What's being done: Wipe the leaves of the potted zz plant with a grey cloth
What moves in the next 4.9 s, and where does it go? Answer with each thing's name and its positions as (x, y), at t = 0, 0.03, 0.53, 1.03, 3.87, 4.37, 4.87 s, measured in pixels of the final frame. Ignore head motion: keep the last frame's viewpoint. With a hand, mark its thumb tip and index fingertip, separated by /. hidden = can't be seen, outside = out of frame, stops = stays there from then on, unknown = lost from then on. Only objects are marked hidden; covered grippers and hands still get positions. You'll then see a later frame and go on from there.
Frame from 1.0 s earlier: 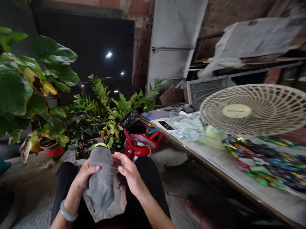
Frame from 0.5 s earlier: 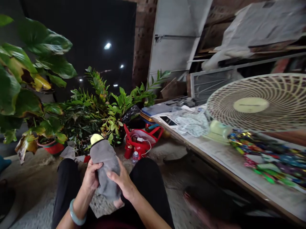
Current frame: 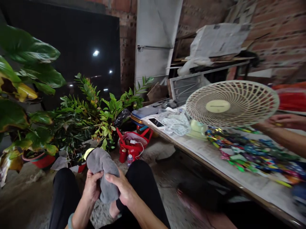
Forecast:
grey cloth with yellow side: (104, 173) (104, 172) (103, 176) (98, 172) (86, 133) (79, 153) (73, 155)
right hand: (107, 176)/(106, 162) (107, 175)/(106, 163) (105, 176)/(106, 170) (97, 171)/(99, 166) (84, 133)/(88, 131) (79, 152)/(80, 149) (71, 157)/(73, 155)

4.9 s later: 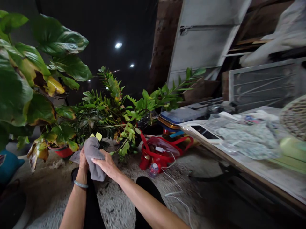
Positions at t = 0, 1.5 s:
grey cloth with yellow side: (95, 158) (99, 165)
left hand: (90, 147)/(89, 147) (83, 145)/(88, 146)

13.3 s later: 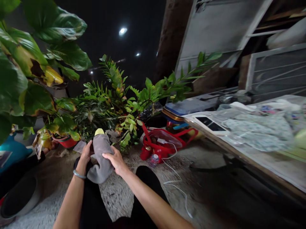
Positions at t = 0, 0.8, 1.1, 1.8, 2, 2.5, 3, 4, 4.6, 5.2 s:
grey cloth with yellow side: (101, 158) (117, 168) (133, 170) (139, 169) (166, 136) (160, 148) (153, 169) (137, 177) (133, 171) (107, 157)
left hand: (94, 139)/(95, 143) (112, 162)/(112, 162) (136, 166)/(128, 165) (111, 141)/(110, 140) (109, 138)/(109, 136) (112, 137)/(112, 135) (108, 140)/(108, 139) (105, 144)/(104, 141) (92, 145)/(92, 145) (89, 142)/(88, 141)
right hand: (103, 154)/(104, 151) (121, 178)/(122, 174) (135, 171)/(132, 165) (143, 157)/(139, 156) (173, 133)/(165, 131) (169, 144)/(160, 140) (162, 164)/(157, 155) (138, 169)/(138, 168) (137, 163)/(135, 160) (107, 151)/(108, 147)

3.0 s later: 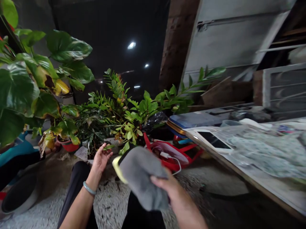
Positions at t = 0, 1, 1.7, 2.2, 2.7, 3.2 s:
grey cloth with yellow side: (141, 177) (127, 184) (121, 176) (98, 159) (90, 162) (85, 161)
left hand: (104, 146)/(105, 144) (101, 149)/(101, 146) (90, 149)/(89, 149) (87, 146)/(87, 145) (85, 144)/(88, 145) (83, 145)/(88, 145)
right hand: (149, 173)/(147, 164) (128, 176)/(129, 175) (125, 169)/(125, 166) (98, 154)/(101, 151) (90, 154)/(93, 152) (85, 152)/(87, 152)

